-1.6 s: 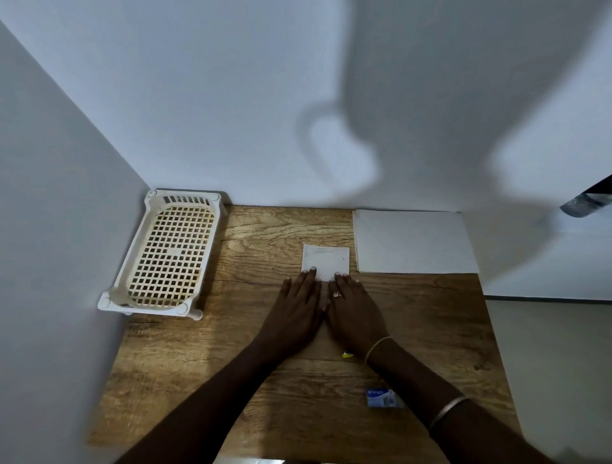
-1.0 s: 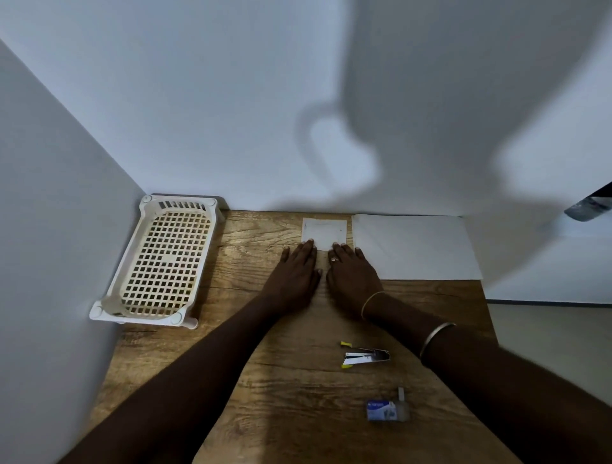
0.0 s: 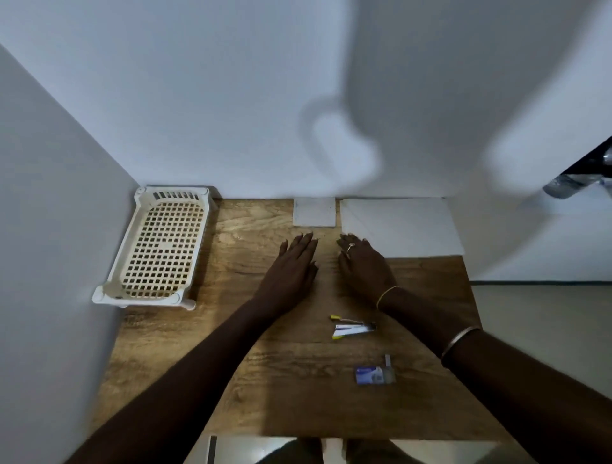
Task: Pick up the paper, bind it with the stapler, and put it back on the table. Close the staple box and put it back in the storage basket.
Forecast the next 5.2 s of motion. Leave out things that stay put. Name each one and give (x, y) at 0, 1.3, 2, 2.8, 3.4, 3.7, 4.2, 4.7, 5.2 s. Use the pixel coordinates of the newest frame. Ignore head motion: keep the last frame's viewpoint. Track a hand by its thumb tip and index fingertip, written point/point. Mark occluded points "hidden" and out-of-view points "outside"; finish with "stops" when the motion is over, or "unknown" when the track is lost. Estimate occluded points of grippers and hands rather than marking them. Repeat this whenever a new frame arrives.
strip of metal staples: (387, 360) (387, 360) hidden hidden hidden (387, 377) (385, 376) hidden hidden
left hand: (315, 263)/(314, 237) (374, 393)/(378, 352) (372, 383)/(372, 343) (372, 382)/(374, 344) (372, 380)/(373, 343) (374, 380)/(374, 343) (372, 381)/(373, 344) (371, 381)/(375, 345) (364, 382)/(387, 365)
right hand: (342, 254)/(339, 239) (406, 377)/(402, 347) (401, 367)/(382, 335) (391, 364)/(388, 340) (386, 380)/(386, 360) (392, 386)/(393, 368) (392, 382)/(393, 364) (394, 385)/(386, 373) (389, 388)/(384, 384)

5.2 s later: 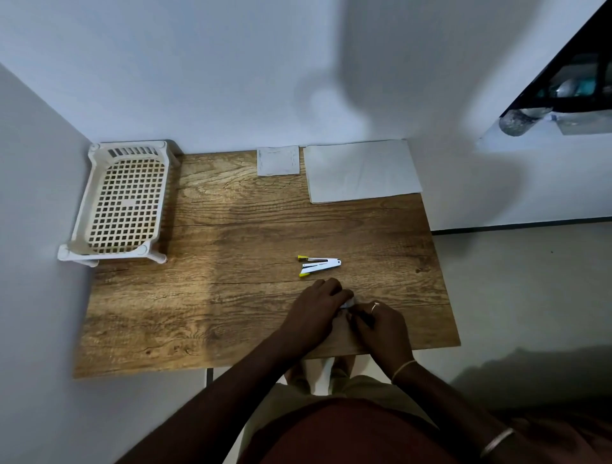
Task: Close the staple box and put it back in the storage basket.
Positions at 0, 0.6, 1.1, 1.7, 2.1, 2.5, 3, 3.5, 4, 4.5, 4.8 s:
blue staple box: (346, 302) (342, 302) (339, 302) (332, 295) (329, 293) (323, 295) (320, 265) (318, 262) (317, 263) (292, 248) (226, 211)
white and yellow stapler: (319, 265) (319, 265) (319, 265) (319, 265) (319, 265) (319, 265) (319, 265) (314, 267) (302, 267) (274, 252) (204, 214)
left hand: (330, 311)/(350, 293) (330, 315)/(346, 300) (331, 311)/(342, 294) (325, 307)/(334, 287) (328, 302)/(331, 284) (326, 299)/(324, 284) (324, 266)/(321, 253) (326, 267)/(316, 237) (312, 268)/(311, 235) (287, 255)/(283, 226) (221, 224)/(215, 193)
right hand: (352, 312)/(348, 310) (349, 308)/(345, 307) (346, 302)/(343, 296) (342, 292)/(340, 286) (335, 296)/(335, 289) (330, 303)/(330, 292) (325, 266)/(331, 257) (333, 270)/(327, 244) (323, 263)/(315, 243) (296, 253)/(290, 232) (232, 217)/(228, 208)

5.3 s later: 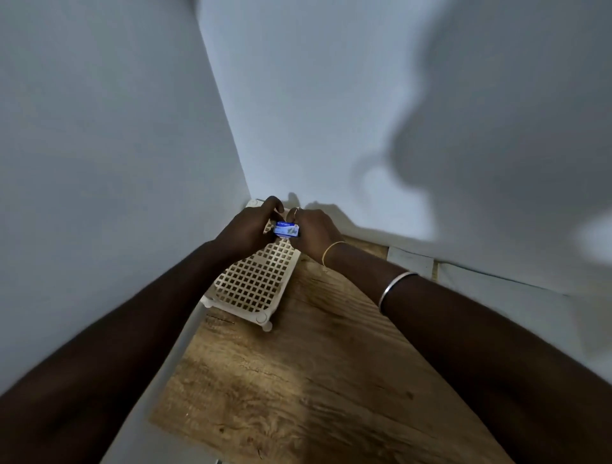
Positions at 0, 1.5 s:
blue staple box: (286, 230) (259, 262)
left hand: (278, 239)/(279, 216) (251, 267)/(259, 254)
right hand: (291, 236)/(292, 227) (253, 267)/(270, 255)

